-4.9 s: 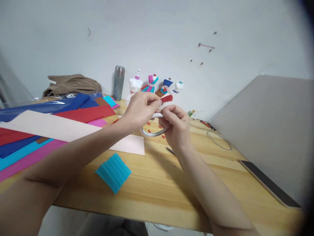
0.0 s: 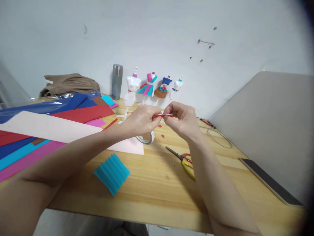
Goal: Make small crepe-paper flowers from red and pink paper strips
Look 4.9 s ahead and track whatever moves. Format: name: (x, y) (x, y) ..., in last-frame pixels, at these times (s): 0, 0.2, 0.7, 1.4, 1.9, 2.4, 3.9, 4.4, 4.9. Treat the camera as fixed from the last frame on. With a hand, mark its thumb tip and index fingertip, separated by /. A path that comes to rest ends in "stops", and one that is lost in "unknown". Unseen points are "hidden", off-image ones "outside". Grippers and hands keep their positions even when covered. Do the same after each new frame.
folded red and pink crepe-paper bundle: (162, 115) (163, 116) (164, 116) (152, 97) (159, 106) (159, 96) (153, 96) (153, 103) (153, 113)
white tape roll: (145, 136) (144, 137) (142, 135) (150, 124) (162, 108) (162, 101) (161, 115) (168, 123) (165, 120)
left hand: (156, 118)/(152, 123) (157, 118)/(152, 122) (158, 116)/(157, 124) (148, 101)/(150, 106) (156, 105)/(154, 112) (158, 101)/(157, 109) (150, 101)/(151, 108) (148, 108)/(150, 113) (145, 112)/(145, 119)
right hand: (165, 119)/(169, 119) (165, 119)/(168, 120) (164, 119)/(166, 120) (151, 121)/(154, 123) (165, 105)/(167, 107) (165, 105)/(165, 106) (156, 112)/(162, 111) (163, 113)/(164, 112) (161, 119)/(160, 120)

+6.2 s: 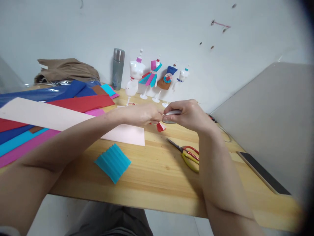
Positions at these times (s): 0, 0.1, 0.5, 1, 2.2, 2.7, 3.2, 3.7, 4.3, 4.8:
folded red and pink crepe-paper bundle: (160, 127) (162, 126) (164, 112) (161, 98) (159, 95) (160, 94) (160, 91) (161, 93) (161, 93) (163, 94)
white tape roll: (172, 117) (173, 116) (173, 116) (172, 116) (170, 120) (166, 119) (154, 118) (155, 120) stops
left hand: (157, 120)/(158, 125) (159, 121)/(160, 126) (166, 113)/(162, 120) (164, 101)/(160, 107) (160, 99)/(157, 104) (163, 99)/(156, 104) (163, 96)/(159, 102) (163, 98)/(159, 102) (164, 98)/(160, 104) (165, 98)/(161, 105)
right hand: (164, 117)/(165, 117) (164, 116)/(167, 116) (165, 113)/(169, 114) (163, 114)/(165, 116) (161, 113)/(164, 117) (163, 114)/(163, 118) (164, 102)/(165, 103) (166, 102)/(164, 106) (166, 103)/(167, 106) (167, 105)/(166, 110)

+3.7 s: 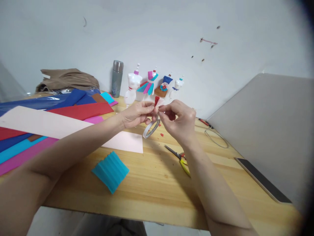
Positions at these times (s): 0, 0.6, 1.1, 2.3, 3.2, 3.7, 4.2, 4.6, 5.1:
folded red and pink crepe-paper bundle: (157, 103) (157, 103) (159, 104) (157, 103) (165, 117) (164, 128) (163, 125) (161, 122) (152, 113)
white tape roll: (152, 128) (153, 130) (151, 130) (152, 129) (149, 130) (152, 126) (151, 126) (149, 125) (141, 137)
left hand: (159, 108)/(155, 111) (159, 108)/(156, 113) (161, 108)/(157, 114) (160, 106)/(157, 111) (166, 117)/(163, 125) (163, 121)/(162, 130) unknown
right hand: (162, 111)/(160, 115) (162, 112)/(163, 115) (163, 114)/(162, 119) (162, 113)/(163, 112) (165, 118)/(172, 120) (169, 122)/(173, 128) (171, 122)/(169, 127) (166, 120)/(162, 124) (157, 120)/(153, 116)

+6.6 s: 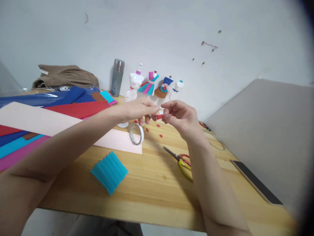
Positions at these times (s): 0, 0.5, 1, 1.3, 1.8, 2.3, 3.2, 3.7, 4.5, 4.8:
folded red and pink crepe-paper bundle: (159, 115) (158, 117) (161, 117) (163, 115) (170, 106) (158, 111) (158, 113) (157, 112) (153, 113) (153, 114)
white tape roll: (137, 134) (137, 132) (135, 134) (137, 137) (145, 135) (159, 132) (156, 132) (154, 129) (152, 132) (151, 129)
left hand: (162, 109)/(154, 119) (158, 101)/(153, 108) (160, 107)/(152, 109) (157, 109)/(151, 111) (151, 104)/(152, 107) (161, 104)/(156, 116) (157, 116)/(152, 121) (157, 115)/(152, 120) (153, 117)/(150, 122) (154, 115)/(148, 120)
right hand: (162, 116)/(162, 108) (161, 116)/(161, 108) (162, 116)/(163, 109) (163, 115)/(164, 107) (170, 108)/(174, 101) (161, 110)/(163, 104) (157, 114)/(158, 107) (157, 111)/(159, 108) (153, 114)/(156, 110) (155, 113)/(156, 111)

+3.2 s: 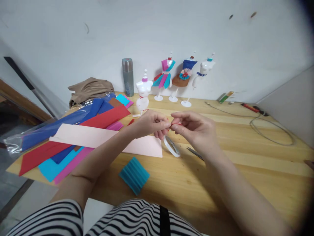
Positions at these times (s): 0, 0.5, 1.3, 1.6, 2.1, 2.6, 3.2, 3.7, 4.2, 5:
folded red and pink crepe-paper bundle: (172, 124) (172, 123) (167, 123) (167, 124) (167, 122) (166, 126) (166, 123) (168, 123) (166, 127) (160, 128)
left hand: (173, 125)/(167, 133) (172, 125)/(167, 132) (168, 127)/(165, 133) (168, 125)/(162, 131) (171, 123)/(162, 129) (173, 120)/(163, 131) (170, 116)/(162, 128) (169, 122)/(166, 120) (165, 126)/(164, 124) (164, 130)/(159, 127)
right hand: (171, 126)/(172, 117) (171, 124)/(173, 119) (167, 126)/(170, 120) (169, 124)/(171, 119) (168, 125)/(168, 118) (168, 130)/(168, 130) (173, 127)/(168, 116) (173, 125)/(169, 112) (167, 134)/(163, 132) (171, 138)/(167, 129)

